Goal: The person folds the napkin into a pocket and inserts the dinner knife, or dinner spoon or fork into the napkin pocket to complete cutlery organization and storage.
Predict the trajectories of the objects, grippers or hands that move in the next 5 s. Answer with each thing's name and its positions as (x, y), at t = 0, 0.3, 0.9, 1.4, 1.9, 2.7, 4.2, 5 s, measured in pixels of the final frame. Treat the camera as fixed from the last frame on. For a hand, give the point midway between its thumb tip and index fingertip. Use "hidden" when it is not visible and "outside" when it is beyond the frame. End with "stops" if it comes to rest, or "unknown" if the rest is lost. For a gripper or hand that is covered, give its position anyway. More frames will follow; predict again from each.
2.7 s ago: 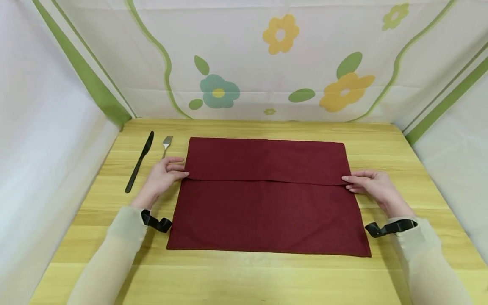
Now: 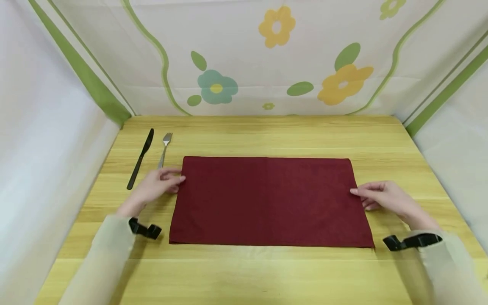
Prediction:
dark red cloth napkin: (269, 201) (269, 201) (266, 181) (263, 176) stops
left hand: (180, 175) (186, 157) (185, 146) (184, 146) (174, 199) (177, 218) (216, 149) (305, 149)
right hand: (356, 192) (350, 167) (339, 142) (337, 144) (358, 197) (356, 210) (333, 152) (364, 197)

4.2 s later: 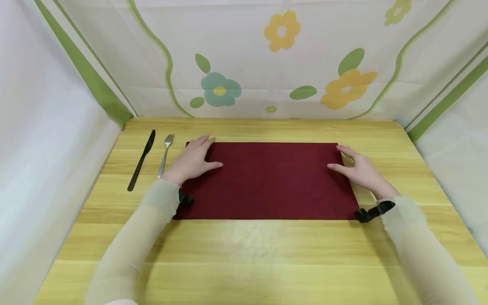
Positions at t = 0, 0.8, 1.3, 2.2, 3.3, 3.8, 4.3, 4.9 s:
left hand: (218, 151) (308, 152) (334, 152) (335, 146) (346, 138) (345, 132) (345, 131) (342, 128)
right hand: (336, 156) (368, 202) (362, 211) (361, 212) (360, 213) (359, 215) (357, 219) (363, 220)

